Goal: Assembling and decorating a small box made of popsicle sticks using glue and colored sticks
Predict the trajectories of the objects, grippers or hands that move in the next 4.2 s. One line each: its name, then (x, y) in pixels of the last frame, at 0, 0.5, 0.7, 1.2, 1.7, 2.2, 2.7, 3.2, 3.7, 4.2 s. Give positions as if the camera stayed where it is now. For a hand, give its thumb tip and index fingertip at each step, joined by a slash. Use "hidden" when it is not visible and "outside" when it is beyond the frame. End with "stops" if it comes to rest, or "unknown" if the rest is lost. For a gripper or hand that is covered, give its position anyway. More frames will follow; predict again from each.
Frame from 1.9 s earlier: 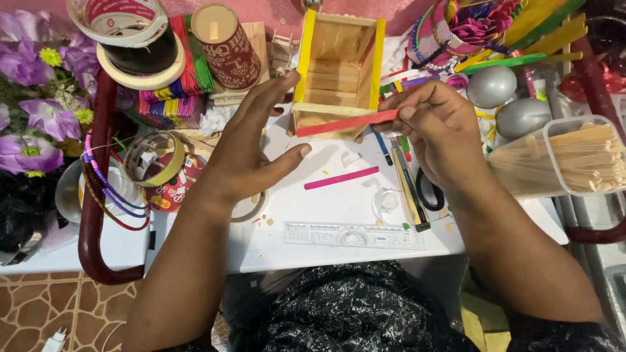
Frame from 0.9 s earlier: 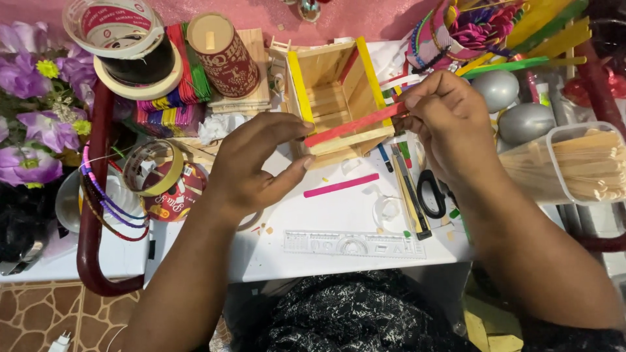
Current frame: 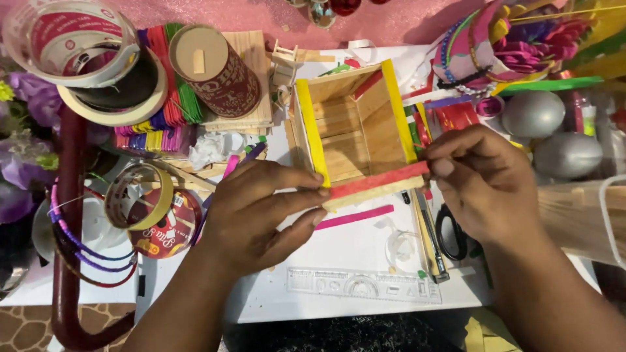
red popsicle stick: (378, 180) (375, 184) (376, 184) (375, 184) (402, 174) (395, 184) (391, 182) (390, 182) (443, 128) (441, 48)
left hand: (323, 210)/(322, 199) (323, 207)/(323, 193) (322, 207)/(323, 193) (319, 203)/(321, 194) (320, 205)/(319, 196) (320, 205)/(316, 196) (320, 203)/(315, 196) (321, 203)/(314, 196) (340, 221)/(322, 191) (326, 219)/(293, 192)
right hand: (438, 166)/(440, 156) (435, 179)/(436, 167) (436, 181)/(435, 168) (436, 178)/(436, 166) (479, 162)/(479, 157) (465, 165)/(466, 155) (456, 164)/(456, 155) (456, 167)/(456, 157) (518, 140)/(523, 132) (460, 140)/(453, 110)

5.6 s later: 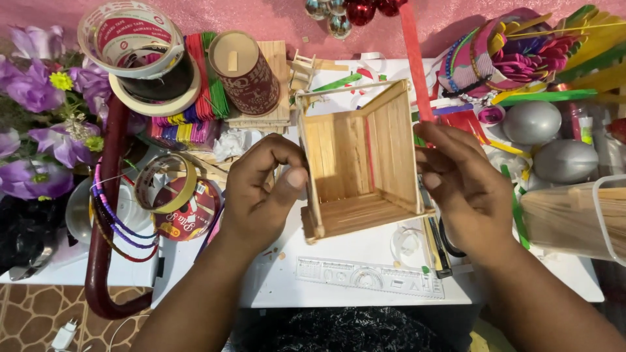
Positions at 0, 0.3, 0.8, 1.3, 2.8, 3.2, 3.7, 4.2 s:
wooden popsicle-stick box with yellow trim: (362, 161) (376, 154) (375, 136) (368, 142) (375, 150) (359, 125) (351, 153) (352, 146)
red popsicle stick: (415, 64) (418, 56) (420, 55) (442, 50) (479, 52) (455, 48) (499, 56) (423, 198)
left hand: (302, 170)/(300, 174) (314, 185)/(323, 164) (309, 172)/(319, 138) (286, 169)/(310, 132) (297, 184)/(305, 134) (290, 161)/(308, 141) (363, 216)/(368, 171) (355, 199)/(368, 173)
right hand: (431, 175)/(432, 132) (441, 168)/(437, 117) (444, 164)/(439, 116) (437, 167)/(438, 120) (451, 167)/(456, 115) (413, 153)/(431, 107) (486, 125)/(481, 103) (431, 189)/(418, 176)

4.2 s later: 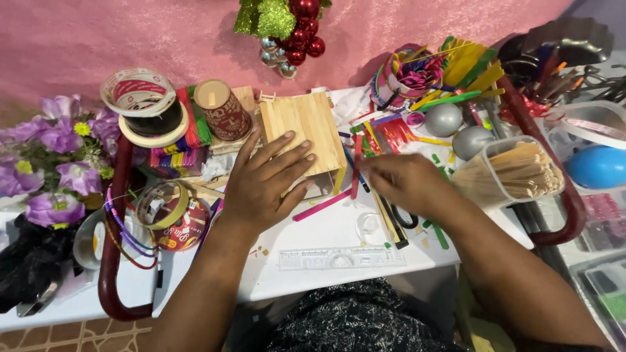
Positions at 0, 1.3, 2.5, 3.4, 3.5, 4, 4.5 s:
wooden popsicle-stick box with yellow trim: (303, 142) (300, 138) (294, 163) (297, 148) (297, 148) (300, 147) (306, 145)
small white glue bottle with long nozzle: hidden hidden (282, 135) (207, 73) (207, 71) (237, 135) (258, 164)
left hand: (313, 181)/(318, 159) (318, 191)/(315, 160) (290, 180)/(276, 142) (216, 86)/(199, 77) (217, 86)/(200, 77) (246, 146)/(226, 148) (267, 173)/(251, 173)
right hand: (372, 170)/(362, 164) (341, 97)/(343, 102) (294, 154)/(269, 154) (315, 190)/(302, 162) (317, 189)/(303, 161) (316, 179)/(305, 162) (335, 153)/(314, 140)

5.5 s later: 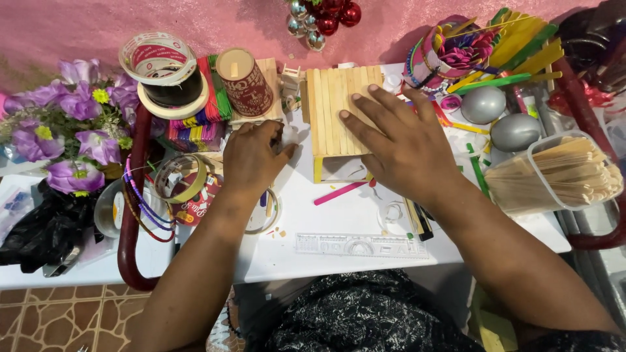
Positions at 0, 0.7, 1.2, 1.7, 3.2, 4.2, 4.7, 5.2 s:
wooden popsicle-stick box with yellow trim: (345, 122) (349, 122) (352, 121) (351, 124) (367, 132) stops
left hand: (292, 148)/(278, 134) (303, 177)/(302, 164) (361, 172)/(346, 110) (360, 172)/(350, 112) (356, 205)/(343, 125) (359, 206)/(341, 129) stops
right hand: (367, 137)/(344, 114) (381, 137)/(347, 121) (383, 149)/(361, 119) (380, 149)/(362, 126) (399, 205)/(414, 100) (368, 112)/(364, 106) stops

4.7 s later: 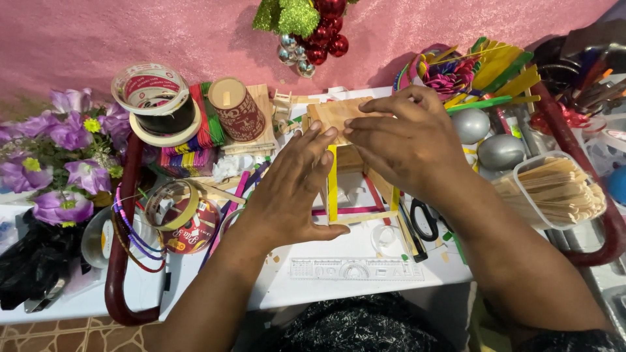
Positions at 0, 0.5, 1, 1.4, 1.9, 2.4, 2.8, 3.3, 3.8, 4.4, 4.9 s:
wooden popsicle-stick box with yellow trim: (354, 159) (355, 159) (353, 159) (354, 158) (355, 158) (354, 153) (364, 147) (389, 140) (403, 143) (384, 150) (380, 104)
left hand: (352, 229)/(330, 159) (354, 229)/(331, 158) (353, 230)/(329, 159) (354, 229)/(328, 157) (354, 230)/(328, 157) (353, 224)/(317, 140) (359, 238)/(297, 171) (361, 257)/(291, 127) (332, 133)/(341, 116) (321, 129)/(332, 118) (327, 131)/(322, 106)
right hand: (353, 141)/(348, 136) (353, 139)/(351, 135) (353, 135)/(350, 133) (346, 141)/(343, 134) (351, 139)/(346, 131) (426, 124)/(413, 97) (410, 119)/(392, 108) (418, 123)/(404, 110) (420, 122)/(408, 107) (418, 128)/(406, 110) (417, 130)/(403, 113)

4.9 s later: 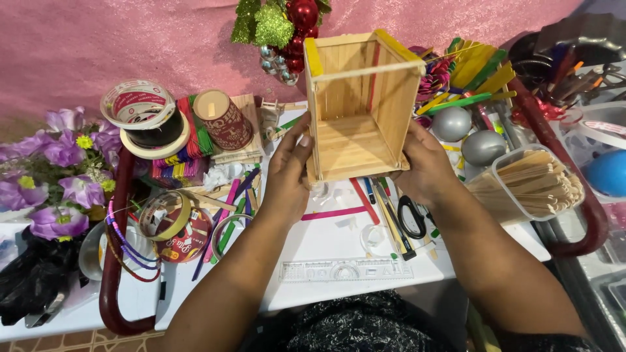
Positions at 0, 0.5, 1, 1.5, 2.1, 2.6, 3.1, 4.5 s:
wooden popsicle-stick box with yellow trim: (360, 110) (362, 104) (373, 99) (368, 116) (393, 99) (368, 122) (362, 130) (299, 182)
left hand: (308, 138)/(304, 115) (307, 139)/(299, 114) (306, 195)/(296, 120) (297, 167)/(291, 135) (308, 176)/(280, 134) (332, 213)/(312, 151) (325, 217)/(296, 143) (244, 241)/(229, 219)
right hand: (398, 133)/(385, 116) (394, 136)/(384, 118) (397, 134)/(401, 96) (399, 133)/(398, 109) (397, 137)/(388, 118) (400, 148)/(382, 130) (392, 146)/(374, 143) (361, 208)/(358, 200)

